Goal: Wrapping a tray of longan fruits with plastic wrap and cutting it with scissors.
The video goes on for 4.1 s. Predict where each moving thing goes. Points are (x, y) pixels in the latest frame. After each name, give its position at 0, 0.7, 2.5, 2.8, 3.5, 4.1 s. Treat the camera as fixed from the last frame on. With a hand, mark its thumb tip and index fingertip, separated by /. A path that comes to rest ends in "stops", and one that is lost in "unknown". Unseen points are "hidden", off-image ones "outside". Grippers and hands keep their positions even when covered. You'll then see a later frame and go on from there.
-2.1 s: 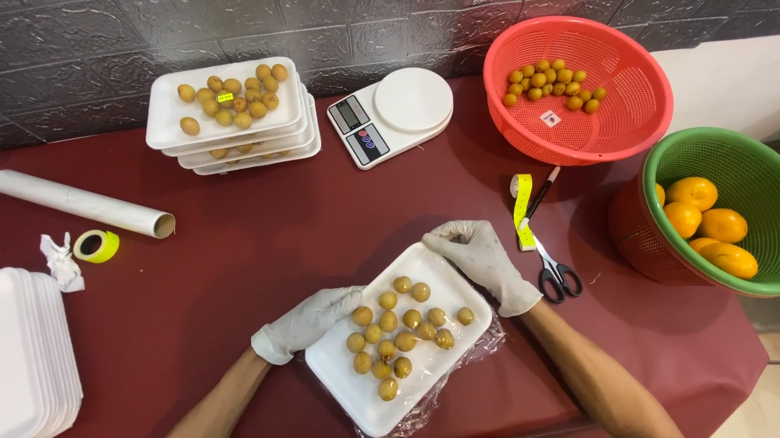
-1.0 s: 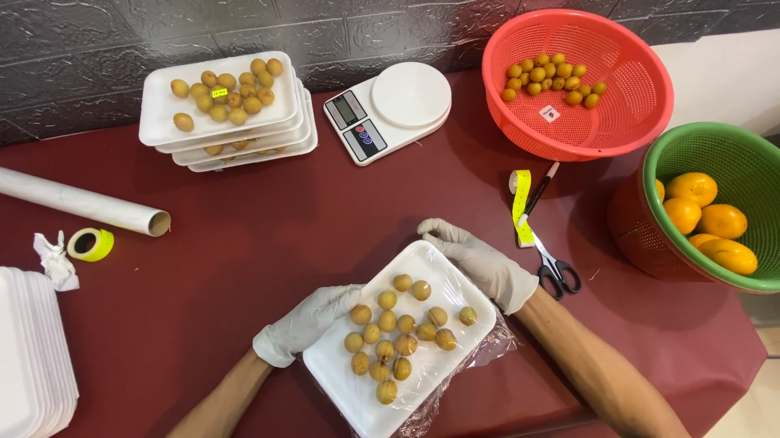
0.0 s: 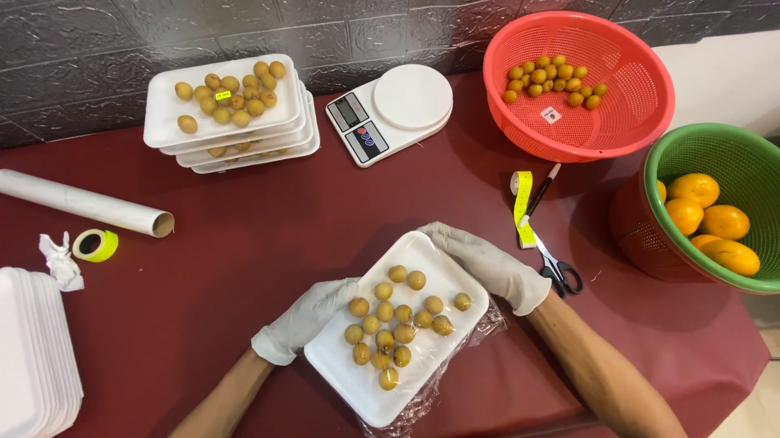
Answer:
plastic-wrapped white foam tray of longans: (396, 327) (397, 327) (386, 307) (385, 302) (377, 304) (371, 290)
left hand: (355, 289)/(380, 292) (361, 284)/(390, 282) (348, 264)/(375, 262) (327, 257)/(344, 257) (335, 261)/(352, 262) (330, 270)/(346, 270)
right hand: (432, 230)/(413, 233) (413, 224)/(402, 251) (449, 204)/(406, 227) (454, 213)/(421, 225) (439, 220)/(413, 229) (446, 213)/(421, 224)

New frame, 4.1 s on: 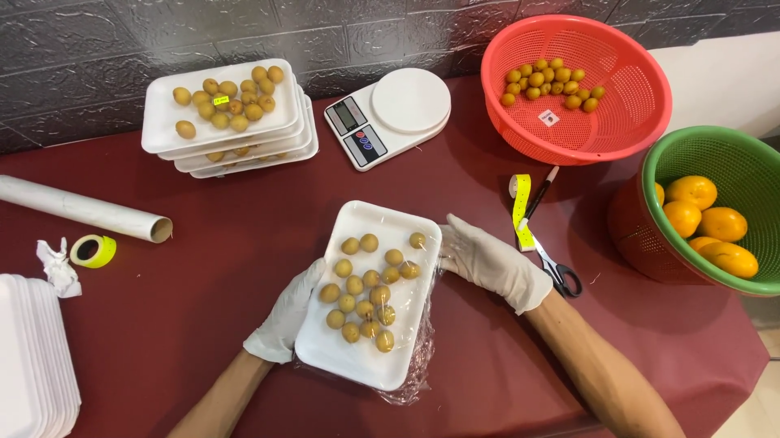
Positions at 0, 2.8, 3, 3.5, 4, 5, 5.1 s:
left hand: (328, 275)/(345, 275) (321, 262)/(335, 267) (325, 264)/(338, 269) (327, 264)/(341, 270) (320, 268)/(334, 275) (327, 249)/(348, 263) (328, 251)/(348, 266)
right hand: (444, 218)/(419, 229) (459, 208)/(415, 204) (448, 212)/(417, 201) (448, 208)/(414, 204) (420, 234)/(414, 231) stops

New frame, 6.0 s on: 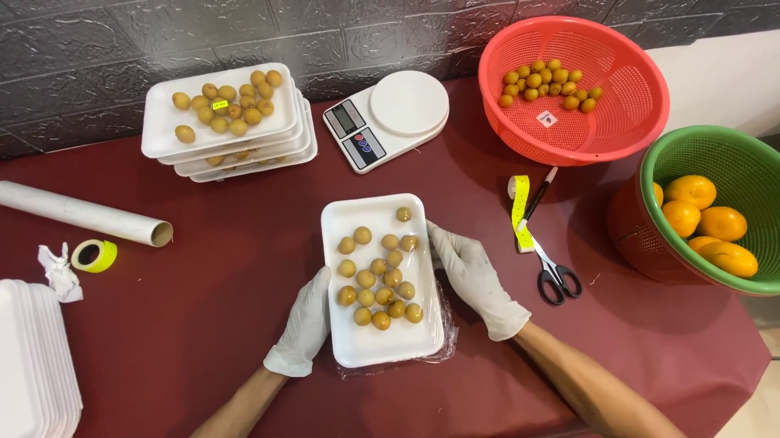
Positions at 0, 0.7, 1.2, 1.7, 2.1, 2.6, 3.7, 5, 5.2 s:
plastic-wrapped white foam tray of longans: (381, 280) (385, 288) (385, 285) (368, 268) (372, 270) (375, 267) (377, 272) (379, 271) (362, 257)
left hand: (329, 267)/(356, 273) (334, 268)/(365, 269) (334, 265)/(366, 274) (329, 255)/(362, 260) (305, 247)/(330, 248) (305, 258)/(329, 255) (322, 264)/(356, 251) (329, 262)/(357, 253) (317, 257)/(345, 248)
right hand: (432, 230)/(412, 228) (432, 229)/(414, 227) (424, 222)/(392, 233) (415, 243)/(401, 227) (406, 251)/(402, 236) (408, 244)/(416, 230) (447, 248)/(405, 228) (463, 274)/(417, 216) (428, 229)/(402, 222)

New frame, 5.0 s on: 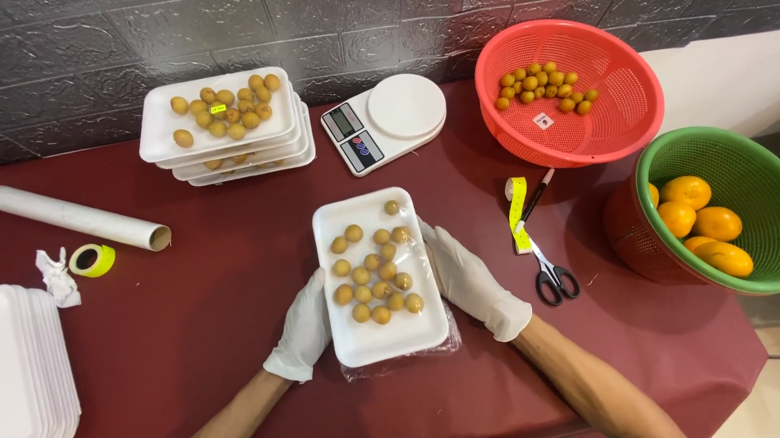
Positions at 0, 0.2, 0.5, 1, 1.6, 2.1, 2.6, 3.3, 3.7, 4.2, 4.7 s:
plastic-wrapped white foam tray of longans: (379, 276) (361, 262) (337, 247) stops
left hand: (328, 267)/(357, 258) (316, 263)/(345, 253) (299, 257)/(327, 245) (290, 257)/(313, 244) (285, 259)/(310, 236) (283, 254)/(305, 249) (286, 264)/(313, 234) (285, 265)/(315, 235) (280, 265)/(308, 235) (283, 267)/(315, 233) (286, 266)/(315, 234)
right hand: (463, 279)/(417, 221) (427, 233)/(402, 227) (405, 288)/(390, 246) (409, 263)/(389, 251) (407, 264)/(406, 252) (412, 256)/(404, 263) (409, 268)/(413, 275) (411, 261)/(400, 256) (411, 261)/(392, 251) (414, 256)/(394, 253) (412, 254)/(385, 255)

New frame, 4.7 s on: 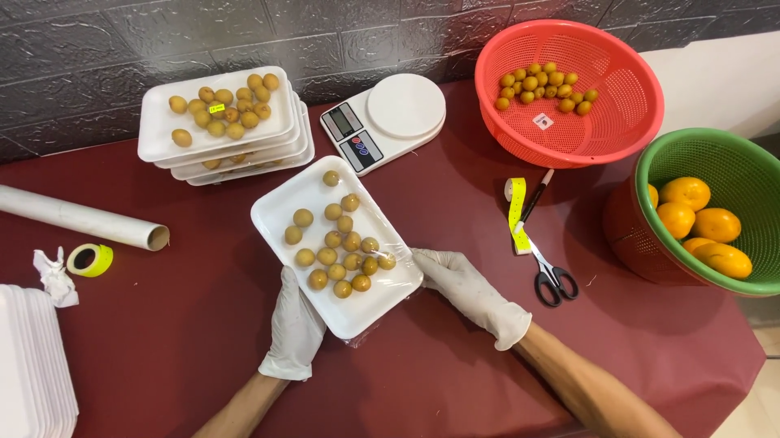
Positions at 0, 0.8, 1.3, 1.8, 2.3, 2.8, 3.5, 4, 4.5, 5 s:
plastic-wrapped white foam tray of longans: (338, 247) (342, 248) (335, 245) (326, 241) (336, 246) (333, 243) (338, 242) (337, 239) (348, 241) (361, 251)
left hand: (285, 267)/(315, 234) (288, 268)/(322, 236) (284, 264)/(316, 232) (275, 264)/(302, 231) (283, 265)/(313, 234) (283, 266)/(313, 232) (289, 268)/(316, 231) (295, 268)/(312, 223) (306, 278)/(314, 236) (272, 244)/(313, 227)
right hand: (411, 254)/(385, 256) (415, 248)/(381, 266) (423, 235)/(388, 236) (400, 266)/(388, 235) (405, 268)/(392, 252) (404, 261)/(395, 250) (419, 253)/(398, 252) (422, 234)/(401, 248) (437, 229)/(410, 228) (441, 220)/(424, 204)

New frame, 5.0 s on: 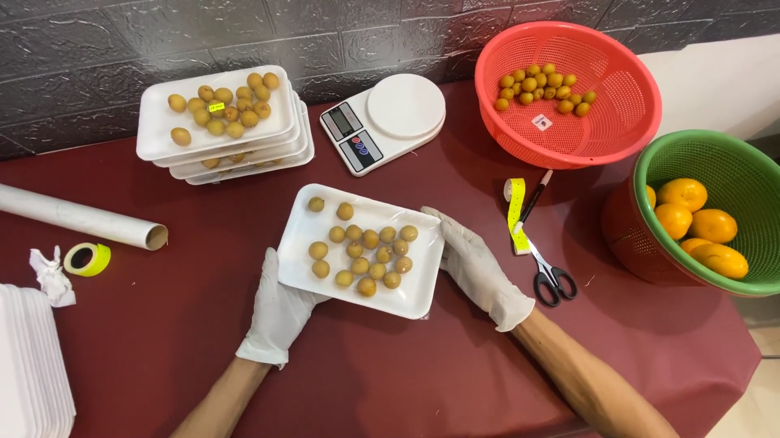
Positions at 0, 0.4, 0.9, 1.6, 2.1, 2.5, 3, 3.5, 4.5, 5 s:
plastic-wrapped white foam tray of longans: (361, 251) (362, 254) (364, 253) (349, 235) (337, 227) (341, 226) (344, 229) (338, 228) (342, 234) (349, 237)
left hand: (272, 244)/(314, 227) (272, 247)/(315, 229) (280, 247)/(311, 230) (265, 245)/(298, 229) (255, 245)/(284, 223) (260, 249)/(286, 227) (262, 251)/(289, 228) (257, 253)/(283, 225) (260, 255)/(289, 230) (267, 257)/(296, 236)
right hand: (441, 220)/(424, 204) (434, 219)/(417, 237) (445, 220)/(425, 218) (447, 213)/(427, 206) (417, 256)/(413, 235) (423, 249)/(413, 237) (419, 250)/(426, 250) (417, 247)/(406, 239) (430, 239)/(423, 262) (434, 237)/(427, 261)

